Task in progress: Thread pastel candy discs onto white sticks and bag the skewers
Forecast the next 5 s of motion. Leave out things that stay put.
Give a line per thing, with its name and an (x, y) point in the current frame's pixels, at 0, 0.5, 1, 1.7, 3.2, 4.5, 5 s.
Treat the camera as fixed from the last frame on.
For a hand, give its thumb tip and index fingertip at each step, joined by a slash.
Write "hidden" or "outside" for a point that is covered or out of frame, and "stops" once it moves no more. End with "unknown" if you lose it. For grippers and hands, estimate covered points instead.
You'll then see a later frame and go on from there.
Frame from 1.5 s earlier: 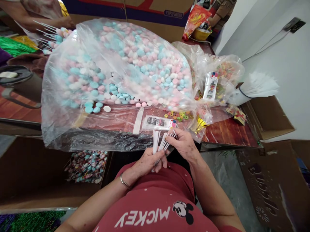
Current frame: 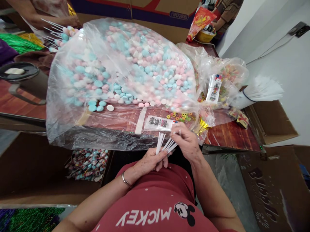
bunch of white sticks: (163, 147) (167, 154) (167, 154) (166, 154) (164, 154) (163, 148) (164, 147)
small bunch of white sticks: (180, 133) (195, 142) (182, 143) (182, 144) (187, 143) (180, 149) (177, 141)
left hand: (167, 151)/(171, 157) (169, 156)/(172, 165) (170, 158)/(172, 166) (169, 158)/(173, 165) (167, 155)/(174, 165) (169, 151)/(170, 162) (170, 151)/(167, 163)
right hand: (173, 133)/(173, 138) (194, 123)/(192, 126) (167, 145)/(167, 145) (167, 143)/(167, 145) (175, 134)/(175, 138) (171, 146)/(167, 142) (167, 140)/(168, 144)

